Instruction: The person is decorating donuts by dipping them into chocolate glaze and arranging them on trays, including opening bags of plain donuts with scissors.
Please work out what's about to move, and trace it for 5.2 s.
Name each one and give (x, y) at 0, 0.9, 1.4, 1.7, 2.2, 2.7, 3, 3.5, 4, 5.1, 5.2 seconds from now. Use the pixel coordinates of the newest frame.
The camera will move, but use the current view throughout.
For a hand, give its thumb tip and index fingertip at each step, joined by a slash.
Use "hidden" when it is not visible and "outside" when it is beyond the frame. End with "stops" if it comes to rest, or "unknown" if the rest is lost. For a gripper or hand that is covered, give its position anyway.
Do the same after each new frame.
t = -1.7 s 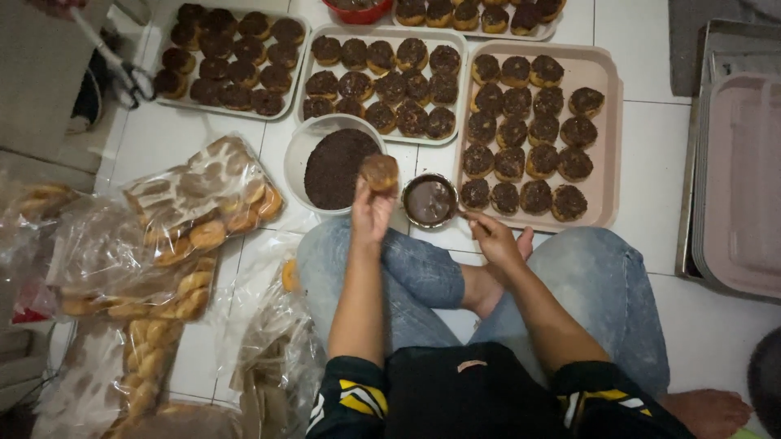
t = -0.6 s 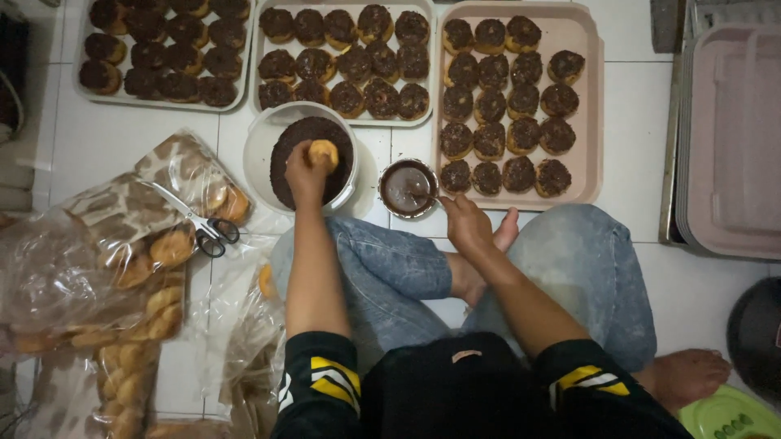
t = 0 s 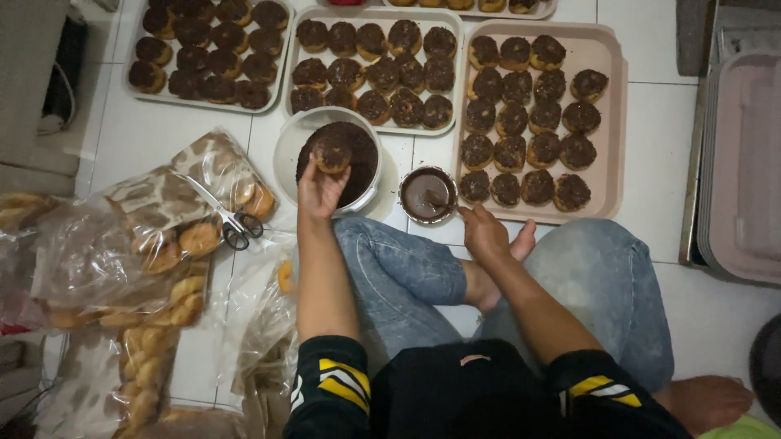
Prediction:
chocolate-glazed donut: (331, 155) (319, 159) (374, 160) (457, 187) (473, 186) (504, 152) (601, 75) (594, 53) stops
black-handled scissors: (227, 218) (227, 218) (227, 218) (227, 218) (227, 218) (227, 218) (227, 218) (227, 218) (227, 218) (251, 204) (253, 203)
left hand: (312, 153)/(326, 148) (304, 158)/(315, 153) (370, 172)/(365, 142) (448, 197)/(444, 164) (459, 192)/(463, 165) (477, 179)/(475, 150) (472, 171)/(470, 153) (478, 157)/(477, 149) (462, 160)/(457, 149) (257, 222)/(255, 225) (258, 223)/(256, 224)
right hand: (464, 218)/(458, 208) (464, 223)/(456, 208) (466, 214)/(460, 200) (488, 196)/(484, 177) (496, 193)/(499, 178) (531, 146)/(535, 132) (614, 84)/(628, 69) (612, 46)/(618, 51) (638, 96)/(636, 76) (427, 232)/(408, 232) (436, 230)/(417, 227)

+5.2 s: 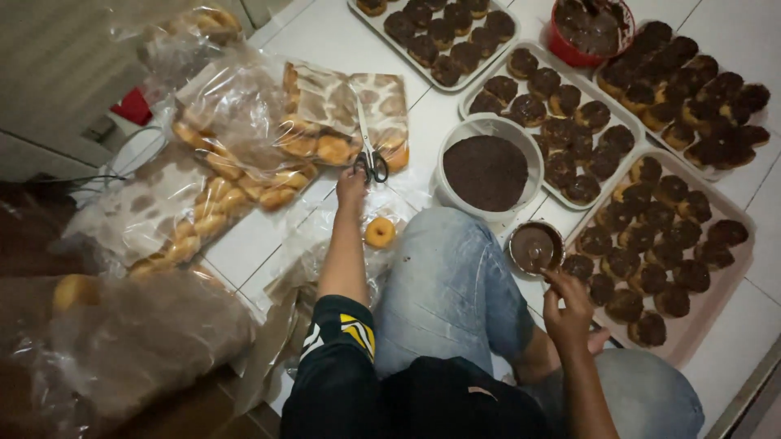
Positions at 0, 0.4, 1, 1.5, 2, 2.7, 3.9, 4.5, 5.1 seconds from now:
black-handled scissors: (367, 149) (371, 163) (385, 164) (396, 159) (399, 169) (385, 180) (364, 227) (361, 222) (359, 220)
plastic bag of plain ring donuts with spotted paper: (347, 118) (347, 118) (347, 118) (347, 118) (347, 118) (347, 118) (370, 125) (374, 131) (376, 130)
left hand: (362, 168)/(357, 167) (367, 186)/(365, 184) (393, 198)/(385, 192) (404, 216)/(394, 206) (397, 220)/(389, 211) (381, 214)/(378, 205) (309, 189)/(315, 190) (321, 201)/(324, 201) (324, 202)/(326, 202)
right hand: (555, 283)/(543, 270) (528, 262)/(516, 252) (396, 199)/(399, 181) (393, 195)/(413, 168) (385, 195)/(414, 160) (392, 204)/(399, 181) (362, 237)/(369, 240) (360, 225)/(366, 231) (358, 223)/(365, 227)

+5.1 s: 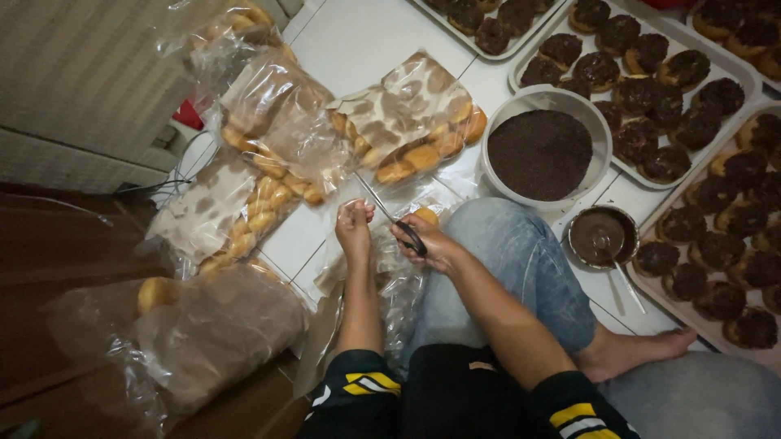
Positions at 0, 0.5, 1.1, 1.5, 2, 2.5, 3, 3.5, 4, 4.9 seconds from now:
black-handled scissors: (393, 221) (388, 213) (387, 207) (386, 205) (383, 205) (380, 212) (377, 221) (377, 220) (373, 226) (369, 225)
plastic bag of plain ring donuts with spotted paper: (409, 121) (408, 120) (412, 125) (413, 128) (418, 134) (411, 139) (412, 147) (414, 149) stops
clear plastic strip: hidden hidden hidden hidden hidden hidden (354, 245) (353, 246) (357, 249) (324, 268)
left hand: (359, 202)/(361, 201) (359, 206)/(363, 206) (371, 225)/(375, 224) (378, 235)/(382, 235) (404, 250)/(408, 254) (400, 266)/(402, 266) (416, 296)/(423, 295) (410, 317)/(419, 319) (415, 323)/(426, 320) (299, 285)/(290, 269)
right hand: (391, 226)/(399, 227) (383, 219)/(392, 219) (381, 215)/(389, 212) (380, 214)/(391, 212) (379, 213)/(391, 209) (378, 219)/(388, 217) (375, 227)/(384, 224) (376, 228)/(382, 225) (372, 233)/(378, 230) (365, 229)/(372, 231)

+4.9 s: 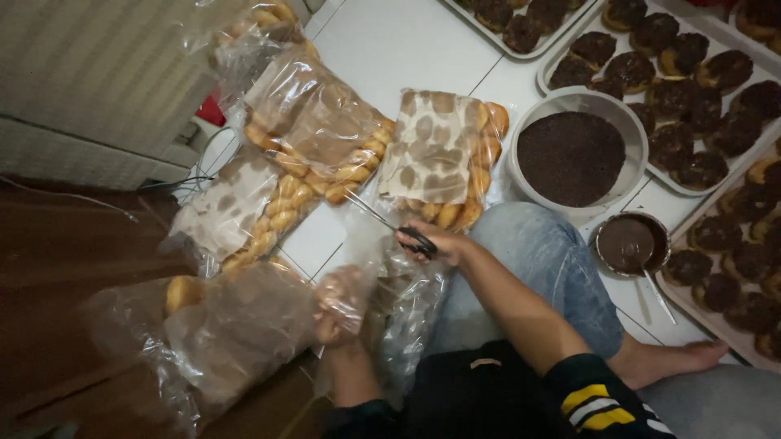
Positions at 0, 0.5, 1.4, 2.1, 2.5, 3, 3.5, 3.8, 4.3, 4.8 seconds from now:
black-handled scissors: (395, 228) (399, 226) (387, 214) (365, 264) stops
clear plastic strip: (356, 274) (409, 294) (380, 275) hidden hidden hidden hidden hidden hidden hidden
left hand: (332, 291)/(322, 275) (405, 301)/(414, 311) (409, 293)/(407, 297) (388, 233)/(392, 231) (411, 208)/(408, 204) (411, 204)/(402, 196) (387, 193)/(390, 200) (382, 189)/(384, 194) (408, 209)/(402, 206) (409, 191)/(403, 196)
right hand: (394, 233)/(400, 235) (397, 229)/(400, 229) (402, 237)/(404, 212) (434, 225)/(432, 219) (463, 200)/(458, 183) (558, 254)/(558, 236) (650, 302)/(651, 289) (633, 301)/(632, 286) (612, 294)/(610, 279) (486, 241)/(480, 233)

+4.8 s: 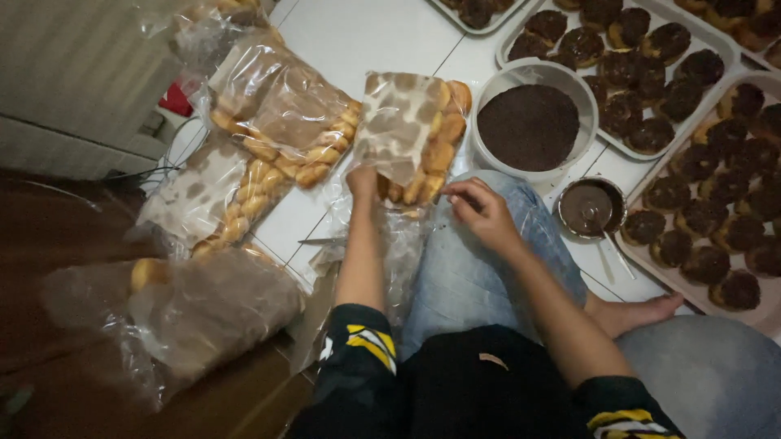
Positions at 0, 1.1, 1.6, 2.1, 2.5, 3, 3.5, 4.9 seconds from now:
plastic bag of plain ring donuts with spotted paper: (409, 137) (379, 165) (376, 171) (371, 175) (375, 182) (373, 188) (378, 187) (370, 184)
left hand: (381, 166)/(376, 172) (304, 179)/(299, 180) (310, 171)/(298, 171) (317, 180)/(302, 181) (316, 203)/(309, 199) (328, 187)/(312, 193) (338, 169)/(336, 169) (314, 208)/(306, 215)
right hand: (453, 198)/(446, 191) (436, 148)/(452, 125) (433, 141)/(443, 147) (438, 142)/(442, 145) (443, 165)/(450, 159) (430, 156)/(429, 160) (414, 142)/(417, 151) (431, 125)/(434, 124)

